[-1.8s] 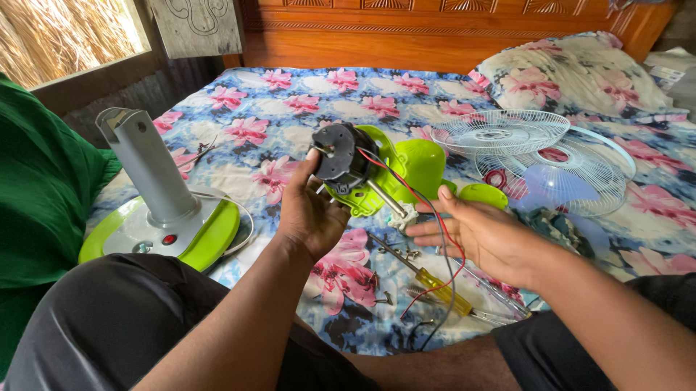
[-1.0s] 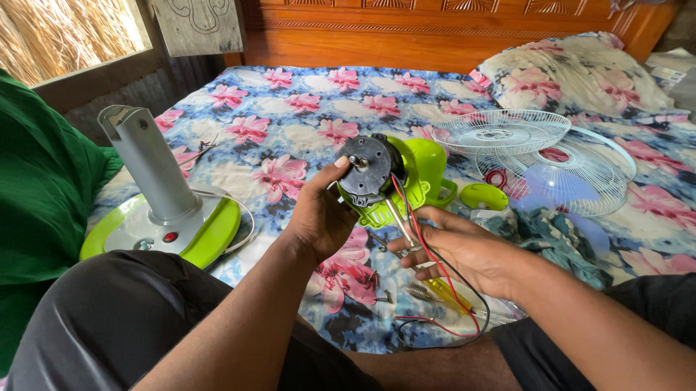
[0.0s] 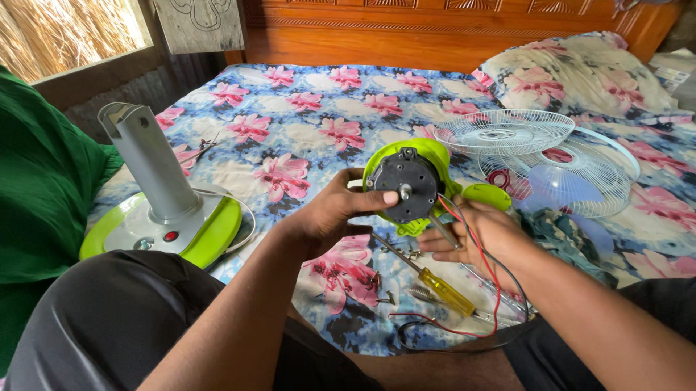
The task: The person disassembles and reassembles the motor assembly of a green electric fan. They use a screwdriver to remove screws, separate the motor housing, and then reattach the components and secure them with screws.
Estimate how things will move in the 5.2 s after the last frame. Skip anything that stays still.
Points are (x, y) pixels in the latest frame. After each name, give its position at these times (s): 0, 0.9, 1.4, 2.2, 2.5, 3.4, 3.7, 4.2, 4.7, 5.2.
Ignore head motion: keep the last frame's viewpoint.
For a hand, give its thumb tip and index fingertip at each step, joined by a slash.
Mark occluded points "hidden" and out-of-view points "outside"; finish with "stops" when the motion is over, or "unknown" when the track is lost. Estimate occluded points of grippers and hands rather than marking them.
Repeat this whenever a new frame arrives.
black fan motor with green plate and wires: (407, 185) (368, 184) (348, 217) (346, 218) (344, 215) (342, 221) (343, 222) stops
small metal screw: (377, 279) (377, 279) (377, 279) (381, 256) (383, 248) (333, 207) (335, 207) (338, 205) (338, 209) (343, 206)
left hand: (390, 198)/(375, 178) (374, 222)/(336, 152) (354, 245)/(316, 199) (356, 238)/(316, 194) (352, 227)/(320, 191) (354, 230)/(319, 200) (353, 231)/(324, 199) (341, 211)/(329, 203) stops
right hand: (458, 196)/(436, 211) (454, 220)/(441, 218) (477, 217)/(477, 210) (383, 290)/(377, 279) (386, 249)/(391, 255) (346, 210)/(345, 204) (346, 210)/(345, 206) (348, 207)/(347, 205) (348, 212)/(352, 210) (354, 205)/(364, 206)

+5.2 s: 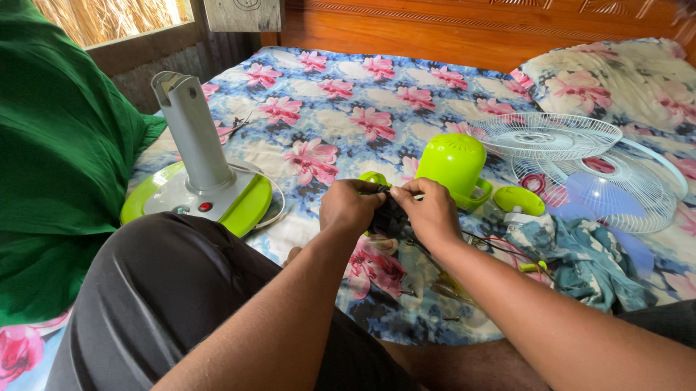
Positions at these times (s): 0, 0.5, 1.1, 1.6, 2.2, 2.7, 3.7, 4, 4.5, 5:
yellow-handled screwdriver: (449, 278) (449, 278) (449, 278) (449, 278) (500, 241) (485, 227) (469, 230) (469, 231) (471, 237) (474, 239)
right hand: (394, 191)/(403, 194) (394, 195)/(398, 192) (392, 197)/(402, 196) (446, 219)/(447, 228) (526, 260)/(525, 250) (495, 239)/(500, 240) (479, 245)/(488, 237) (478, 253)/(484, 233) (475, 251)/(479, 236) (487, 249)/(485, 249)

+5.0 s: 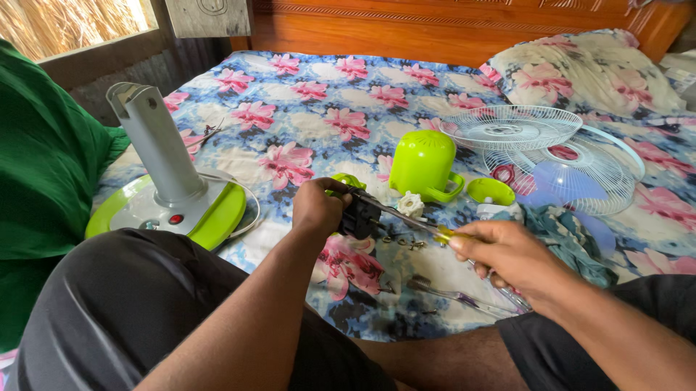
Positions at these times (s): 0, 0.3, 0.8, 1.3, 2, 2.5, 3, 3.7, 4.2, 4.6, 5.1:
yellow-handled screwdriver: (443, 234) (441, 238) (435, 249) (432, 256) (436, 244) (434, 254) (430, 253) (428, 254) (429, 257) (429, 247) (433, 246)
left hand: (348, 199)/(343, 189) (350, 199)/(345, 189) (353, 201)/(347, 192) (353, 204)/(346, 194) (350, 203)/(349, 191) (349, 204)/(348, 193) (349, 205)/(347, 192) (348, 207)/(344, 193) (346, 209)/(348, 193) (343, 208)/(348, 194) (349, 213)/(350, 189)
right hand: (454, 243)/(454, 243) (449, 250)/(453, 238) (444, 251)/(435, 259) (443, 245)/(435, 260) (434, 254)/(429, 240) (433, 252)/(428, 254) (432, 246)/(415, 255) (428, 265)/(423, 240) (430, 244)/(429, 255) (439, 253)/(433, 245) (437, 248)/(432, 247)

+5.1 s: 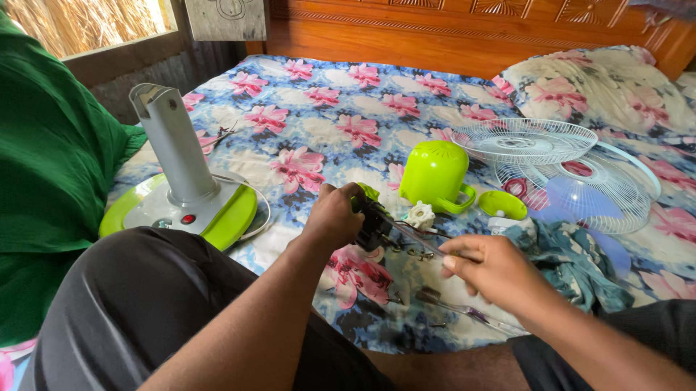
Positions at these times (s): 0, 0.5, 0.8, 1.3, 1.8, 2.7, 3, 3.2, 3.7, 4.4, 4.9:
yellow-handled screwdriver: (445, 256) (445, 255) (451, 256) (450, 247) (446, 249) (445, 258) (437, 265) (448, 252) (448, 259) (442, 274) (442, 270)
left hand: (360, 220)/(362, 195) (367, 213)/(366, 197) (366, 213)/(367, 197) (363, 213)/(361, 200) (362, 210)/(361, 197) (360, 216)/(359, 202) (360, 219)/(359, 203) (361, 220)/(362, 203) (363, 223)/(365, 204) (363, 226)/(363, 206) (363, 227)/(361, 210)
right hand: (449, 258)/(442, 257) (445, 273)/(433, 234) (450, 260)/(453, 247) (458, 265)/(467, 252) (453, 262)/(453, 255) (446, 268)/(447, 269) (449, 259)/(445, 276) (453, 265)/(451, 253) (453, 266)/(446, 264) (460, 261)/(450, 282) (449, 275)/(444, 272)

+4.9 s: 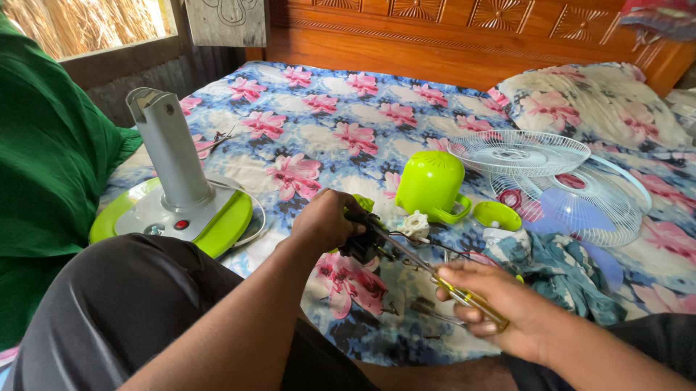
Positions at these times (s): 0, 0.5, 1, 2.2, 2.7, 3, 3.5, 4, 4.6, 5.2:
yellow-handled screwdriver: (438, 277) (441, 272) (445, 272) (430, 273) (431, 279) (435, 274) (437, 274) (437, 269) stops
right hand: (446, 283)/(441, 280) (453, 262)/(446, 264) (444, 279)/(443, 273) (436, 271)/(422, 276) (436, 267)/(419, 287) (438, 283)/(433, 272) (435, 284)/(426, 269) (437, 281)/(430, 263) (429, 271)/(430, 254) (422, 251)/(421, 256)

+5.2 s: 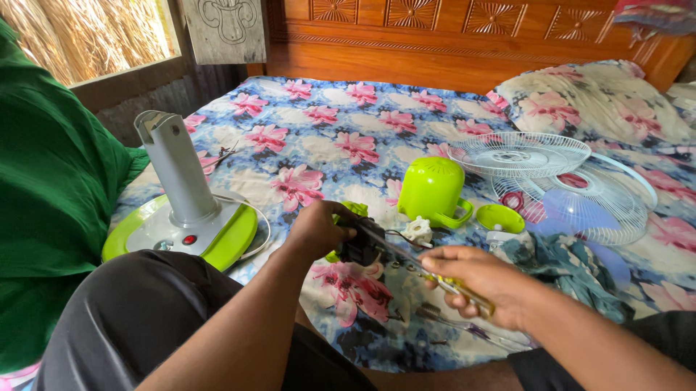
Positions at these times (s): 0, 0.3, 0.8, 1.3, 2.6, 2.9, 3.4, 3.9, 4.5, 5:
black fan motor with green plate and wires: (358, 237) (350, 233) (338, 247) (338, 249) (365, 231) (379, 238) (381, 256) (381, 259) (385, 256) (386, 255)
yellow-handled screwdriver: (433, 275) (457, 291) (433, 343) stops
small dark metal screw: (434, 345) (434, 345) hidden hidden (436, 265) (428, 271) (415, 247) (392, 238) stops
left hand: (351, 236)/(350, 220) (343, 224)/(341, 212) (327, 226)/(328, 222) (327, 228)/(325, 227) (372, 236)/(348, 199) (385, 242)/(363, 207) (387, 263)/(372, 232) (388, 265)/(378, 238) (390, 265)/(378, 233) (392, 267)/(382, 232)
right hand: (423, 260)/(423, 265) (449, 292)/(450, 295) (433, 343)/(429, 328) (450, 330)/(433, 331) (446, 278)/(435, 278) (445, 270)/(432, 273) (424, 253)/(420, 247) (400, 246)/(398, 241) stops

